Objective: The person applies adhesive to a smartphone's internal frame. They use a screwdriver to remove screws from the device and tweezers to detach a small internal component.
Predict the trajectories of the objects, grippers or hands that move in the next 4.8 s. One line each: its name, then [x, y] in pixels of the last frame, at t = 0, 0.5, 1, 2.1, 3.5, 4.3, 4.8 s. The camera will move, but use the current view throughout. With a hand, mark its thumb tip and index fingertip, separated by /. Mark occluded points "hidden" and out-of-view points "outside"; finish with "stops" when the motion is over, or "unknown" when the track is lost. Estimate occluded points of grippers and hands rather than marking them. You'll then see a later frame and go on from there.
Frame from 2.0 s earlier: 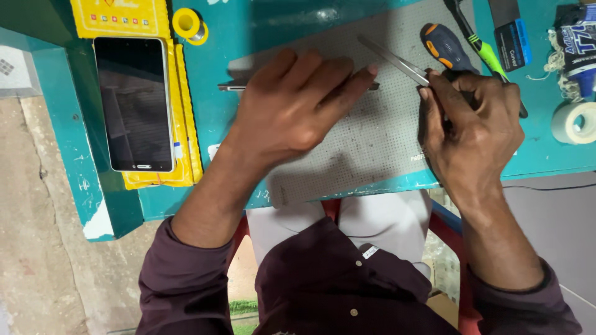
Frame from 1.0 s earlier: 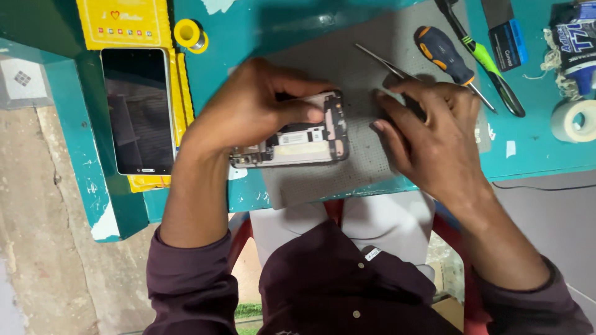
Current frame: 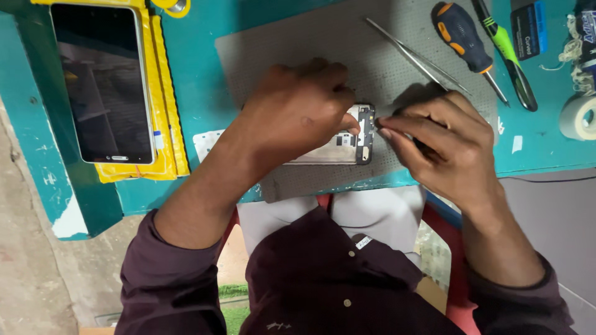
screwdriver with dark blue and orange handle: [470, 50] [470, 50] [462, 46] [455, 114] [430, 111] [391, 124] [417, 104]
left hand: [350, 129]/[340, 108] [346, 118]/[339, 109] [354, 145]/[344, 118] [352, 142]/[342, 113] [355, 140]/[344, 114] [356, 142]/[348, 118] [352, 147]/[357, 107]
right hand: [388, 129]/[388, 120] [400, 108]/[405, 98] [468, 77]/[478, 43] [425, 119]/[525, 99] [405, 120]/[492, 97] [389, 144]/[420, 115] [385, 120]/[467, 71]

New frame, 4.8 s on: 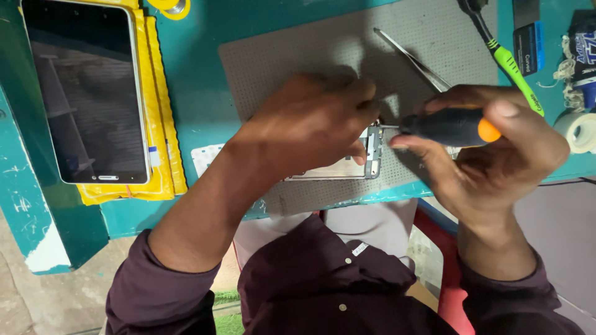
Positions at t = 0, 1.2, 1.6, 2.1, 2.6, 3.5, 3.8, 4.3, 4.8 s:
screwdriver with dark blue and orange handle: [442, 128] [447, 115] [442, 120] [442, 120] [446, 115] [445, 116] [457, 109] [448, 115] [443, 120]
left hand: [360, 161]/[367, 120] [375, 152]/[379, 118] [373, 142]/[374, 112] [371, 147]/[370, 111] [365, 154]/[366, 147] [367, 185]/[355, 182] [367, 162]/[379, 156] [366, 179]/[364, 176] [360, 92]/[348, 82]
right hand: [401, 138]/[507, 102] [407, 133]/[490, 97] [409, 135]/[492, 110] [397, 153]/[482, 109] [413, 131]/[494, 94] [424, 135]/[494, 95] [433, 130]/[510, 91] [415, 145]/[491, 93] [406, 152]/[488, 106]

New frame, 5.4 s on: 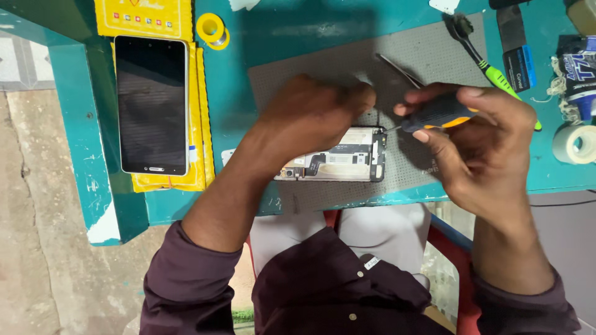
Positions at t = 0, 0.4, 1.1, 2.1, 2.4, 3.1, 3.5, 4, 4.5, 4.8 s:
metal tweezers: [415, 83] [415, 83] [415, 83] [415, 83] [415, 83] [415, 83] [415, 83] [415, 83] [429, 90] [528, 67]
screwdriver with dark blue and orange handle: [433, 114] [428, 115] [433, 116] [461, 108] [484, 99] [552, 91] [574, 66] [479, 86] [473, 72] [473, 72]
left hand: [352, 111]/[361, 99] [353, 106]/[364, 94] [369, 136]/[379, 122] [372, 149]/[356, 137] [372, 152]/[360, 134] [364, 163]/[348, 144] [359, 183]/[369, 132] [358, 183]/[372, 125] [356, 185]/[368, 129] [355, 187]/[363, 131]
right hand: [411, 137]/[461, 94] [402, 149]/[455, 99] [403, 137]/[466, 90] [417, 124]/[510, 81] [439, 121]/[542, 79] [498, 108]/[532, 95] [520, 99]/[562, 75] [480, 107]/[506, 70] [446, 111]/[453, 85] [489, 105]/[496, 97]

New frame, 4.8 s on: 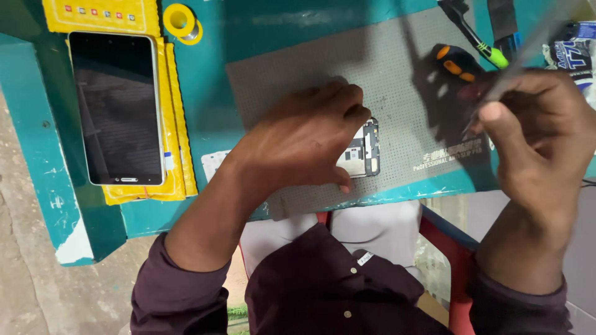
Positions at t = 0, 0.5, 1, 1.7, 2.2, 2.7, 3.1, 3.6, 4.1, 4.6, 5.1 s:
metal tweezers: [523, 61] [450, 45] [480, 66] [460, 64] [476, 65] [457, 65] [410, 61] [404, 63] [400, 63] [447, 75] [491, 220]
left hand: [345, 189]/[352, 130] [345, 193]/[354, 130] [345, 194]/[349, 134] [346, 190]/[352, 132] [346, 183]/[356, 129] [344, 180]/[356, 129] [340, 178]/[352, 130] [339, 161]/[350, 131] [339, 164]/[352, 129] [341, 171]/[354, 128] [347, 179]/[352, 133]
right hand: [483, 102]/[490, 93] [435, 99]/[428, 66] [417, 97]/[422, 86] [392, 104]/[401, 93] [393, 107]/[404, 106] [391, 104]/[401, 97] [384, 97]/[385, 88] [382, 96]/[381, 88] [380, 94]/[380, 88] [405, 108]/[408, 96] [415, 194]/[438, 190]

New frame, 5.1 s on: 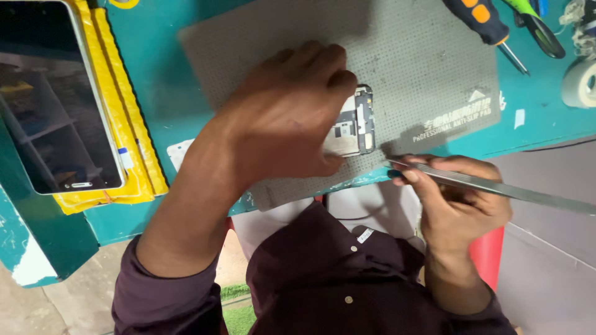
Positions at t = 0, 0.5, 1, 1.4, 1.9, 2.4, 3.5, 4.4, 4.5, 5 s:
metal tweezers: [498, 188] [488, 161] [484, 151] [484, 167] [480, 183] [483, 182] [484, 178] [488, 148] [491, 155] [486, 136]
left hand: [333, 157]/[334, 103] [335, 155]/[337, 100] [335, 159]/[336, 101] [340, 156]/[344, 92] [339, 155]/[343, 92] [350, 119]/[397, 107] [363, 121]/[368, 112] [360, 120]/[367, 111] [360, 119]/[365, 110] [360, 128]/[382, 117]
right hand: [412, 167]/[438, 161] [409, 148]/[430, 144] [408, 141]/[429, 137] [407, 149]/[427, 145] [399, 158]/[424, 151] [403, 156]/[423, 155] [405, 151]/[427, 150] [408, 132]/[427, 135] [408, 134]/[428, 139] [416, 128]/[431, 129]

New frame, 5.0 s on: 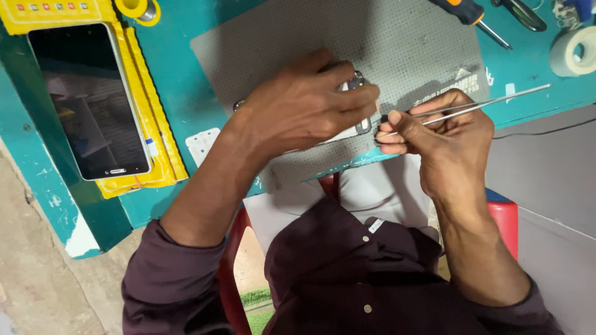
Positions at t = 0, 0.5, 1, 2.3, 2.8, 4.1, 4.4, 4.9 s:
opened smartphone with exposed internal frame: [303, 114] [304, 113] [305, 114] [307, 117] [311, 165] [299, 110] stops
metal tweezers: [466, 109] [465, 108] [465, 107] [431, 197] [446, 199] outside outside outside
left hand: [348, 114]/[367, 102] [354, 121]/[356, 115] [357, 119]/[360, 112] [360, 123]/[365, 113] [344, 178]/[359, 171] [345, 144]/[318, 84] [343, 139]/[318, 81] [344, 137]/[317, 83]
right hand: [401, 110]/[415, 109] [399, 112]/[415, 110] [398, 110]/[414, 110] [378, 154]/[399, 159] [395, 181]/[413, 176] [369, 43]/outside [373, 40]/outside [376, 46]/[368, 7]

